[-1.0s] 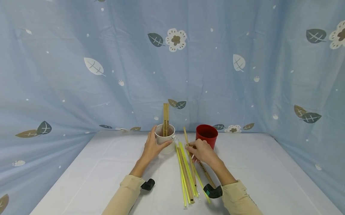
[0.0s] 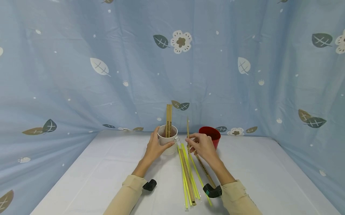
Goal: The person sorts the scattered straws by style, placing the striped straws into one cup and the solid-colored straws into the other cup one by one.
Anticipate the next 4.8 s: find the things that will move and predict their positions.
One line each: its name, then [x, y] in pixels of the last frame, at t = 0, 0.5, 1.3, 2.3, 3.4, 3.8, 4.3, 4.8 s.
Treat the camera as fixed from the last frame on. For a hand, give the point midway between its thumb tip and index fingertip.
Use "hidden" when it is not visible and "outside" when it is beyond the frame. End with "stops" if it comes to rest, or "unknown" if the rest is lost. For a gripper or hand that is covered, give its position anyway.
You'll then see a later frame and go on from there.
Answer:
brown paper-wrapped straw: [189, 143] [186, 134] [185, 116] [177, 114] [175, 121] stops
right hand: [184, 140] [182, 130] [182, 116] [173, 115] [173, 125] [173, 125] [174, 122] [173, 121]

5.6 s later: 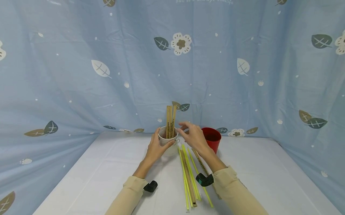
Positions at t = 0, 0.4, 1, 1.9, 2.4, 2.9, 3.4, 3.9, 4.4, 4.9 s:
right hand: [176, 128] [180, 133] [185, 141] [188, 146] [189, 151] [192, 157] [195, 163] [197, 166] [198, 167] [199, 168]

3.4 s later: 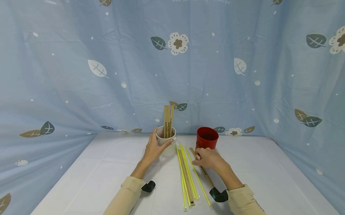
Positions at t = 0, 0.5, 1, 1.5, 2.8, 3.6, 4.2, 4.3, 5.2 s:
right hand: [193, 162] [194, 165] [196, 167] [197, 168] [196, 168] [197, 167] [198, 167] [198, 167] [194, 162]

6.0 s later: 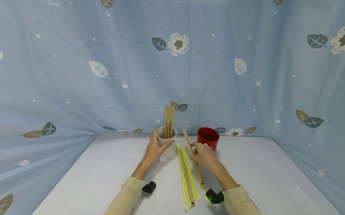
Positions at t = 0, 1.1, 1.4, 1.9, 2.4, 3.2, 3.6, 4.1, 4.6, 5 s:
brown paper-wrapped straw: [194, 157] [185, 129] [183, 117] [179, 111] [176, 110] [169, 119] [168, 120] [167, 124] stops
right hand: [190, 152] [184, 127] [182, 117] [178, 113] [175, 113] [168, 126] stops

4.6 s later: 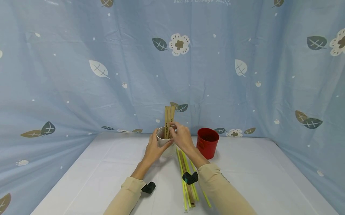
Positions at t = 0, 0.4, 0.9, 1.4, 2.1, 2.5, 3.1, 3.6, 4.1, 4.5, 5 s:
brown paper-wrapped straw: [185, 171] [185, 171] [185, 171] [185, 171] [185, 171] [185, 171] [185, 171] [185, 171] [189, 176] [188, 177] [192, 178]
right hand: [168, 126] [168, 127] [172, 130] [176, 134] [179, 143] [178, 152] [178, 160] [180, 165] [179, 165] [179, 166] [181, 163]

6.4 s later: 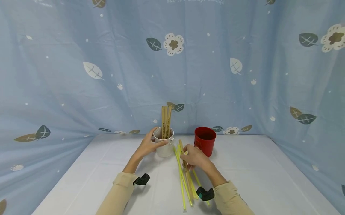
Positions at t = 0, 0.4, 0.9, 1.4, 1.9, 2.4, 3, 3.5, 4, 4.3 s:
brown paper-wrapped straw: [187, 170] [185, 165] [185, 159] [184, 154] [181, 150] [179, 143] [175, 122] [172, 111] [170, 114] [169, 117]
right hand: [181, 156] [181, 153] [180, 151] [181, 147] [178, 143] [177, 139] [173, 125] [170, 115] [168, 119] [166, 122]

